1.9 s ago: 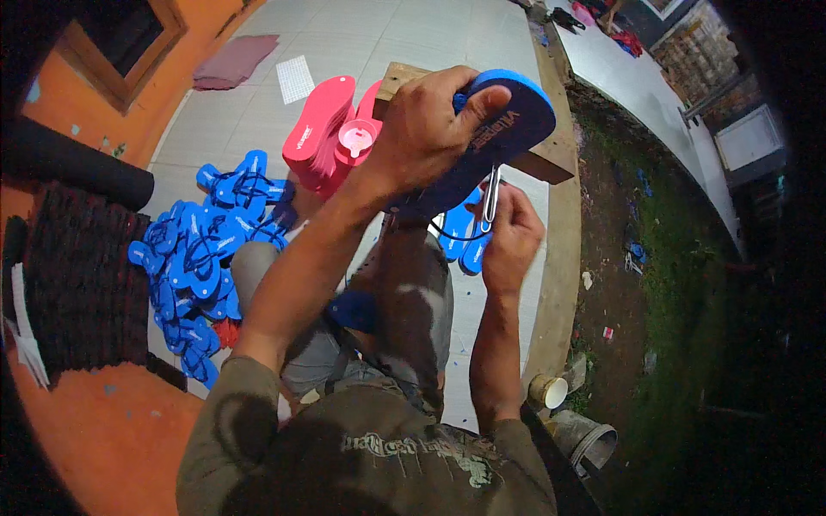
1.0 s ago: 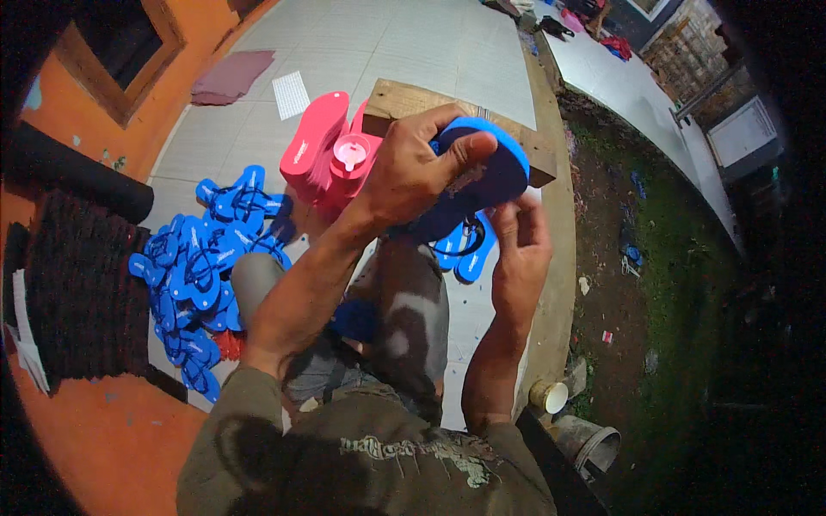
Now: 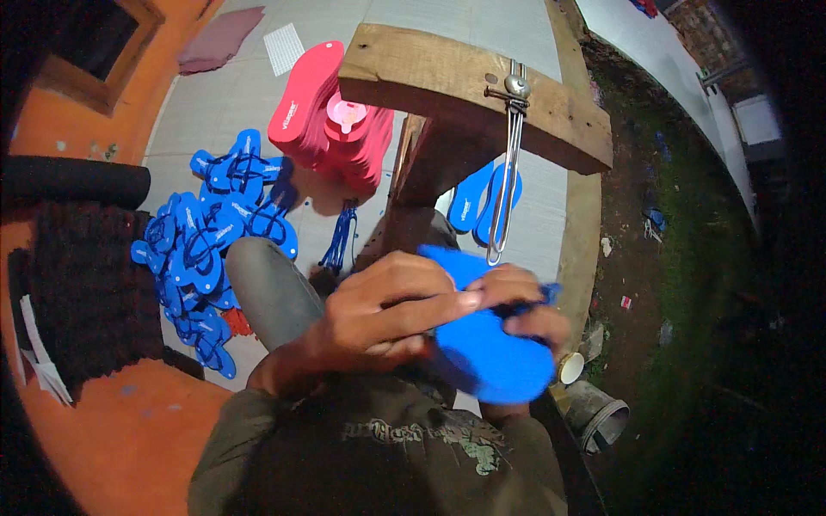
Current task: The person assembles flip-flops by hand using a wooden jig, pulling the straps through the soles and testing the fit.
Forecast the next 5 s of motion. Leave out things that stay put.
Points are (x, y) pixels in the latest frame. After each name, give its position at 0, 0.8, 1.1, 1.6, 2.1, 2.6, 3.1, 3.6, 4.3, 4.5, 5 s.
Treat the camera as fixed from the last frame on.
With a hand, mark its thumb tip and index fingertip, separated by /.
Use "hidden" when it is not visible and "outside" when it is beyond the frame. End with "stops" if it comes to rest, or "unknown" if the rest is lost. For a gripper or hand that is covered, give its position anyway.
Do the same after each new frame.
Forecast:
blue flip-flop with strap: (485, 329) (528, 250) (519, 240) (514, 170) (534, 169) (533, 164) (519, 216) (441, 298) (399, 304) (390, 285) (247, 271)
blue flip-flop with strap: (360, 312) (360, 312) (360, 312) (360, 312) (360, 312) (360, 312) (360, 312) (360, 312) (360, 312) (360, 312) (389, 293)
left hand: (449, 344)/(464, 305) (486, 246)/(467, 220) (494, 177)/(483, 153) (355, 205)/(360, 171) (481, 242)/(466, 219) (478, 194)/(471, 227) (517, 132)/(508, 123) (413, 297)/(399, 287) (399, 362)/(394, 352) (331, 317)/(310, 286) (186, 304)/(182, 288)
right hand: (483, 340)/(504, 318) (516, 252)/(560, 198) (523, 209)/(566, 173) (525, 131)/(557, 115) (527, 138)/(555, 112) (528, 150)/(542, 116) (540, 197)/(545, 170) (443, 298)/(450, 273) (423, 278)/(424, 272) (458, 255)/(450, 240) (356, 273)/(359, 259)

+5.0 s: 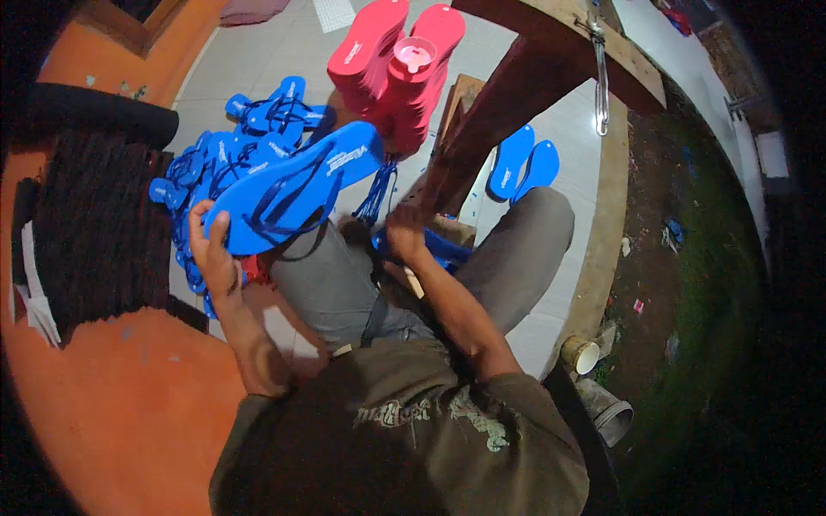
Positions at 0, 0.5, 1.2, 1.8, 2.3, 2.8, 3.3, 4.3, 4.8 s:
blue flip-flop with strap: (294, 188) (422, 201) (328, 238) hidden hidden hidden hidden hidden hidden
blue flip-flop with strap: (426, 249) (468, 282) (316, 271) hidden hidden hidden hidden hidden hidden
blue flip-flop sole: (511, 161) (511, 161) (520, 163) (537, 210) (526, 212) (602, 162) (551, 23) stops
blue flip-flop sole: (538, 169) (538, 169) (538, 169) (538, 169) (538, 169) (538, 169) (549, 179) (536, 226) (590, 200)
left hand: (218, 213)/(215, 200) (368, 127)/(366, 127) (241, 210)/(262, 194) (323, 211)/(322, 191) (515, 222)/(515, 191) (556, 177)/(574, 141) (439, 141)/(410, 112) (527, 230)/(534, 195) (597, 165)/(588, 114)
right hand: (394, 226)/(398, 211) (522, 256)/(527, 247) (514, 175)/(523, 176) (500, 247)/(538, 229) (528, 229)/(537, 204) (617, 202)/(638, 160) (546, 177)/(567, 182) (564, 223)/(570, 200) (615, 172)/(641, 151)

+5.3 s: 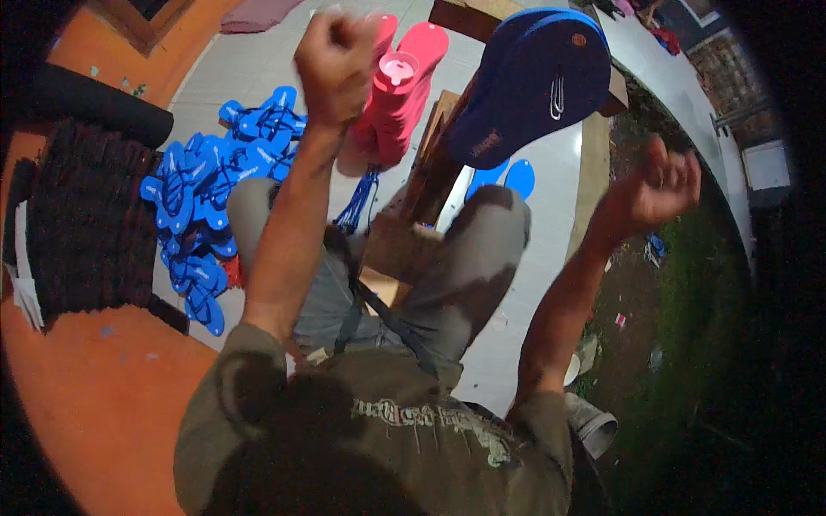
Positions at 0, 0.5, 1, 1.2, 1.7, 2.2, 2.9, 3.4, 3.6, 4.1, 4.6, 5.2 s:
bunch of blue straps: (357, 203) (355, 206) (377, 200) (378, 199) (346, 221) (363, 204) stops
blue Y-shaped strap: hidden hidden hidden hidden (409, 221) (467, 258) (546, 322) (474, 259) (462, 241) (462, 244) (466, 248) (462, 263)
blue Y-shaped strap: hidden hidden hidden hidden (409, 221) (456, 271) (368, 269) (430, 309) (418, 303) hidden hidden (411, 317)
left hand: (374, 17)/(362, 35) (361, 200)/(352, 187) (383, 197)/(380, 181) (385, 191)/(380, 180) (319, 166)/(315, 167) (419, 212)/(430, 212) (408, 223)/(411, 237) (465, 280)/(448, 278) (461, 265)/(447, 265) (446, 256)/(441, 267) (453, 255)/(459, 273) (452, 290)/(432, 298)
right hand: (649, 145)/(674, 155) (456, 224)/(459, 225) (380, 173)/(386, 167) (391, 171)/(395, 167) (449, 219)/(440, 226) (489, 213)/(477, 215) (580, 268)/(565, 280) (501, 206)/(492, 215) (465, 247)/(465, 246) (482, 244)/(469, 248) (485, 246)/(475, 245) (502, 227)/(496, 213)

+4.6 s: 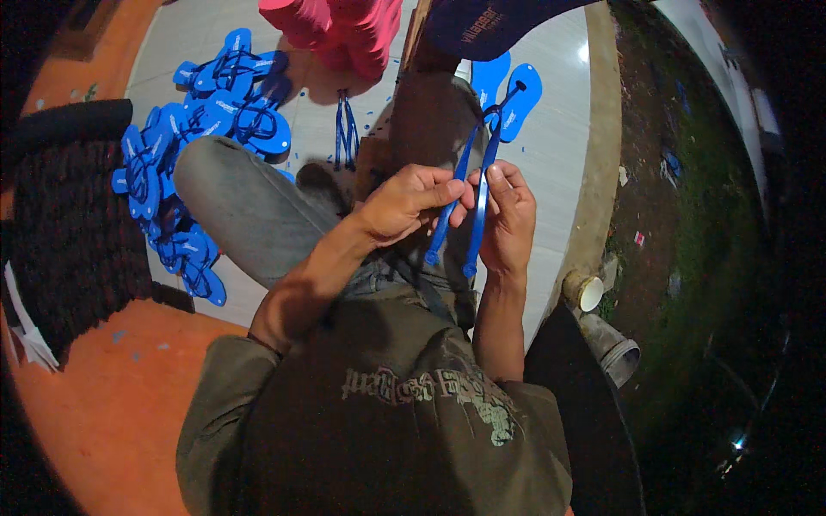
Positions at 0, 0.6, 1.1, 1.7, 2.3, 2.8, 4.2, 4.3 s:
blue flip-flop sole: (510, 15) (510, 15) (510, 15) (510, 15) (510, 15) (510, 15) (484, 212) (476, 217)
blue Y-shaped strap: (475, 174) (471, 192) (514, 156) (602, 37) (607, 53) (627, 15) (505, 326) (505, 333)
blue Y-shaped strap: hidden (415, 259) (365, 226) hidden hidden hidden (380, 343) (380, 343)
left hand: (460, 183)/(468, 204) (461, 225)/(437, 234) (389, 149)/(381, 142) (384, 175)/(384, 148) (391, 170)/(393, 148) (389, 170)/(393, 153) (416, 246)/(402, 205) (405, 249)/(393, 209)
right hand: (499, 170)/(486, 168) (519, 146)/(510, 128) (534, 102)/(515, 95) (609, 8)/(566, 6) (570, 15)/(544, 36) unknown

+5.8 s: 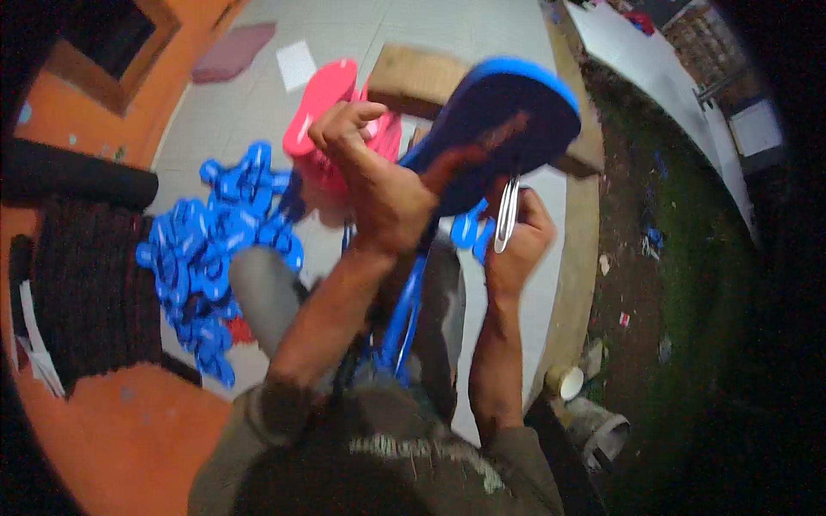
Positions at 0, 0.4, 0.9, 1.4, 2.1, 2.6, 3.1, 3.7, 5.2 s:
blue flip-flop sole: (490, 135) (477, 155) (477, 155) (477, 155) (498, 154) (514, 147) (483, 176) (462, 323) (526, 181)
blue Y-shaped strap: (408, 310) (430, 271) (428, 316) (407, 283) (485, 317) (496, 289) hidden hidden (459, 298)
left hand: (461, 155)/(390, 120) (431, 269)/(421, 249) (427, 313)/(430, 296) (305, 246)/(331, 236) (556, 126)/(502, 92) (565, 138)/(511, 110) (487, 129)/(483, 113) (443, 348)/(442, 302) (383, 237)/(380, 212)
right hand: (488, 195)/(487, 200) (418, 289)/(427, 273) (432, 347)/(427, 345) (509, 344)/(513, 333) (521, 250)/(499, 241) (505, 242)/(475, 250) (550, 167)/(535, 152) (481, 338)/(481, 301) (529, 183)/(560, 146)

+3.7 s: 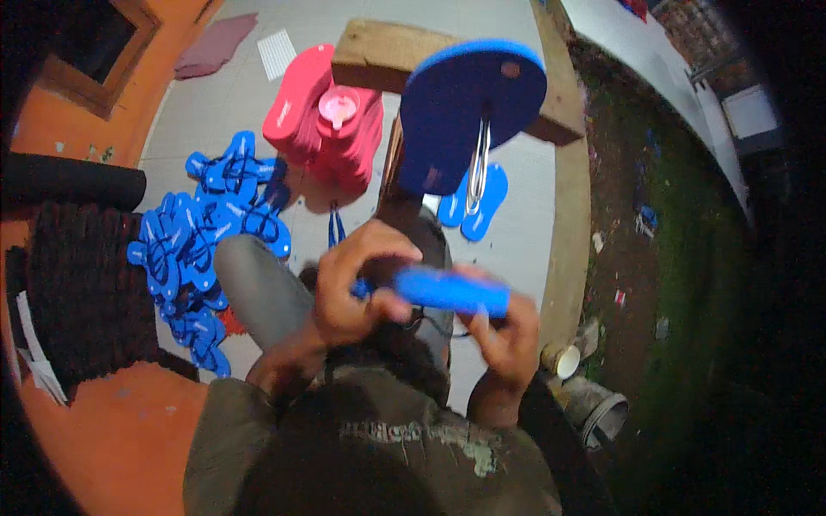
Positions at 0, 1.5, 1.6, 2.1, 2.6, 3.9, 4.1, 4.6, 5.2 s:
blue flip-flop sole: (445, 294) (502, 137) (508, 136) (514, 132) (509, 172) (294, 250) (282, 243) (374, 286) (374, 286)
blue Y-shaped strap: hidden (398, 214) (436, 200) (507, 188) (512, 248) (279, 266) (272, 255) (363, 292) hidden
blue Y-shaped strap: (352, 338) (352, 338) (352, 338) (352, 338) (352, 338) (352, 338) (365, 346) (398, 306) (354, 269)
left hand: (418, 312)/(419, 266) (352, 195)/(352, 173) (378, 184)/(381, 166) (468, 218)/(435, 218) (458, 156)/(437, 140) (254, 259)/(249, 252) (259, 229)/(248, 224) (358, 243)/(354, 244) (325, 244)/(336, 253)
right hand: (465, 309)/(463, 268) (504, 137)/(535, 100) (502, 139)/(536, 97) (499, 144)/(531, 101) (488, 180)/(507, 146) (375, 262)/(386, 246) (364, 310)/(374, 305) (391, 281)/(395, 283) (418, 300)/(422, 284)

